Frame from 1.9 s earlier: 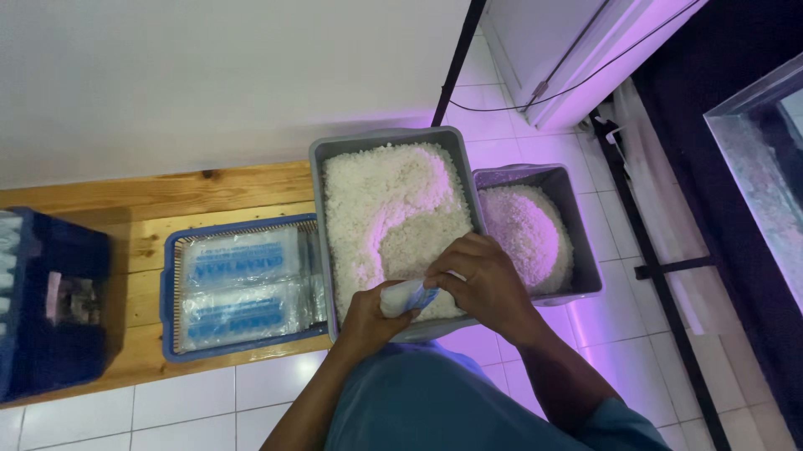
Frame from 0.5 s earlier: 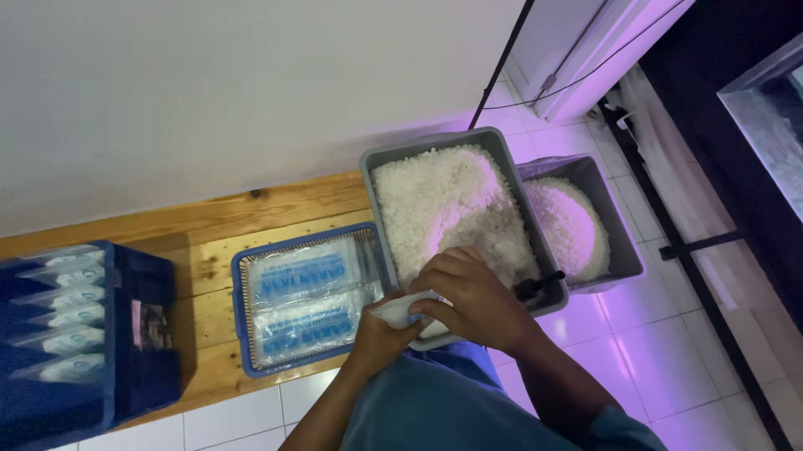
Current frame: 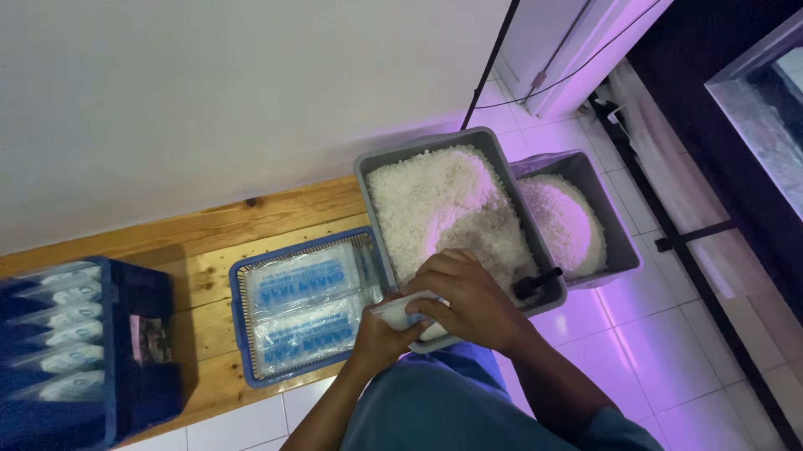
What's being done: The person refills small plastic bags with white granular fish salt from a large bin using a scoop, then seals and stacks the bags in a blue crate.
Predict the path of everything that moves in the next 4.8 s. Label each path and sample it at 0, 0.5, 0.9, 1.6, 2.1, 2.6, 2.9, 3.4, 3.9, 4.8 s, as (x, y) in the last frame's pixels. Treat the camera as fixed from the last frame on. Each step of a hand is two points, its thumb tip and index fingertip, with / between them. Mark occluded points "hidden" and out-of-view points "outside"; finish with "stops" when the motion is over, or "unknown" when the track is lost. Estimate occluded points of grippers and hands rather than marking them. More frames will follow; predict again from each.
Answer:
filled salt bag with blue print: (401, 312) (393, 310) (369, 323) (252, 368) (195, 399) (160, 418) (110, 431) outside outside (27, 427)
left hand: (430, 322)/(422, 303) (418, 312)/(417, 299) (401, 322)/(394, 301) (295, 365)/(289, 347) (246, 398)/(241, 369) (220, 404)/(208, 390) (177, 417)/(166, 402) outside/(57, 424) outside/(31, 419) (70, 430)/(64, 398)
right hand: (410, 305)/(403, 297) (395, 292)/(394, 297) (383, 297)/(370, 316) (237, 349)/(230, 374) (155, 390)/(167, 401) (96, 414)/(115, 413) outside/(69, 433) outside outside outside/(37, 409)

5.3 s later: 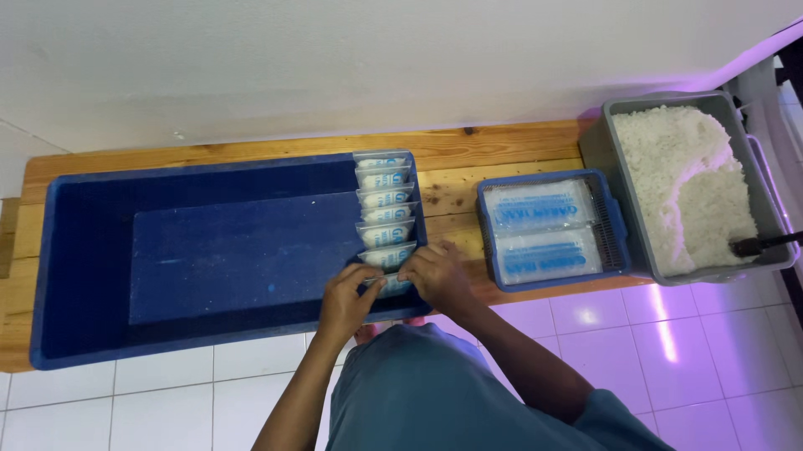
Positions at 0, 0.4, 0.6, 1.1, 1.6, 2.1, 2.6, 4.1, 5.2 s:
clear plastic bag with blue print: (547, 256) (547, 256) (547, 256) (547, 256) (547, 256) (547, 256) (547, 256) (512, 267) (553, 259)
left hand: (383, 282)/(385, 276) (386, 280)/(382, 281) (386, 281)/(381, 284) (386, 282)/(379, 274) (386, 281)/(380, 276) (387, 280)/(381, 275) (387, 280)/(380, 273) (544, 269)/(541, 252) (653, 271)/(657, 210)
right hand: (395, 273)/(406, 273) (405, 274)/(415, 272) (404, 277)/(415, 276) (406, 273)/(409, 260) (398, 274)/(402, 261) (400, 272)/(405, 263) (399, 271)/(406, 261) (571, 230)/(564, 228) (635, 248)/(636, 236)

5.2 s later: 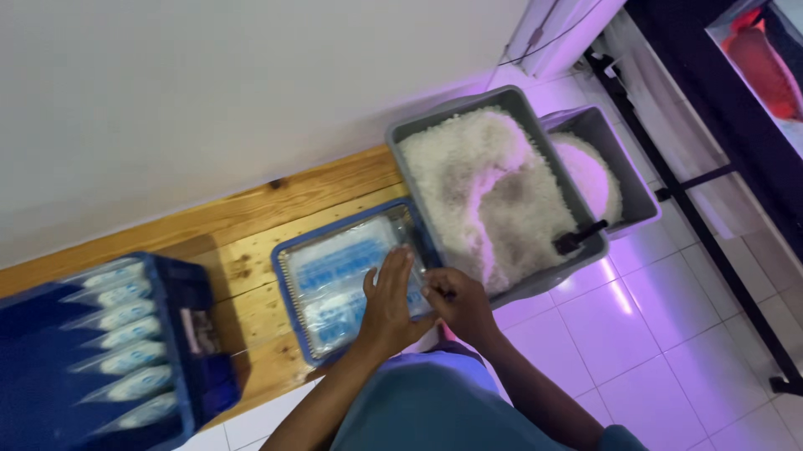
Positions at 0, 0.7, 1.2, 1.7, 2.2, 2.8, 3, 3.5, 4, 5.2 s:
clear plastic bag with blue print: (412, 288) (521, 261) (526, 252) (507, 244) (496, 254) (497, 266) (495, 259) (493, 257) (514, 253) (534, 235)
small black scoop: (576, 238) (576, 238) (576, 238) (563, 238) (508, 215) (525, 252) (509, 260) (515, 243) (500, 238) (573, 208)
left hand: (439, 315)/(412, 255) (538, 282)/(526, 232) (526, 279)/(517, 223) (522, 254)/(491, 221) (510, 256)/(468, 232) (518, 267)/(469, 241) (512, 262)/(468, 237) (513, 260)/(466, 234) (534, 257)/(494, 230) (548, 247)/(522, 213)
right hand: (424, 290)/(424, 276) (534, 249)/(532, 239) (539, 254)/(532, 235) (578, 232)/(574, 229) (529, 205)/(520, 200) (545, 242)/(538, 239) (537, 251)/(522, 241) (534, 238)/(530, 230) (518, 239)/(516, 234) (606, 203)/(597, 189)

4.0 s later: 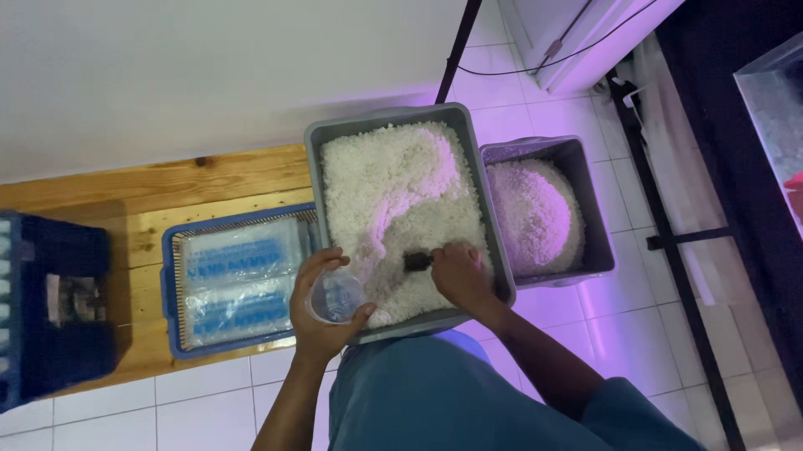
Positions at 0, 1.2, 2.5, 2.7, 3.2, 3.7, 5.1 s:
clear plastic bag with blue print: (338, 296) (396, 275) (404, 272) (403, 274) (389, 273) (397, 274) (390, 276)
small black scoop: (420, 261) (434, 257) (453, 250) (416, 267) (455, 270) (456, 260) (416, 251)
left hand: (378, 301)/(339, 263) (416, 289)/(396, 247) (419, 293)/(398, 247) (419, 289)/(396, 243) (411, 288)/(383, 242) stops
right hand: (436, 266)/(439, 260) (468, 259)/(463, 241) (490, 250)/(484, 235) (443, 268)/(438, 257) (470, 273)/(472, 263) (480, 262)/(476, 249) (432, 253)/(432, 242)

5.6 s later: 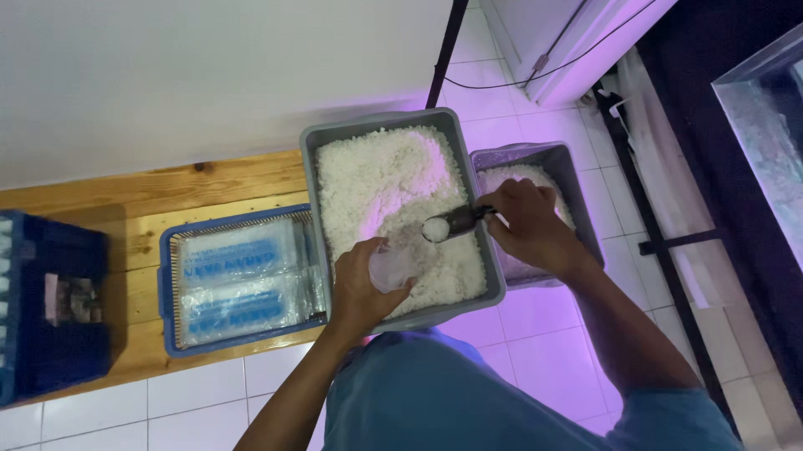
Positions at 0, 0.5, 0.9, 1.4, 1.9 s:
small black scoop: (453, 223) (417, 236) (420, 252) (443, 242) (405, 254)
right hand: (489, 222)/(485, 209) (451, 236)/(441, 221) (437, 249)/(439, 242) (469, 242)/(468, 229) (436, 254)/(425, 241)

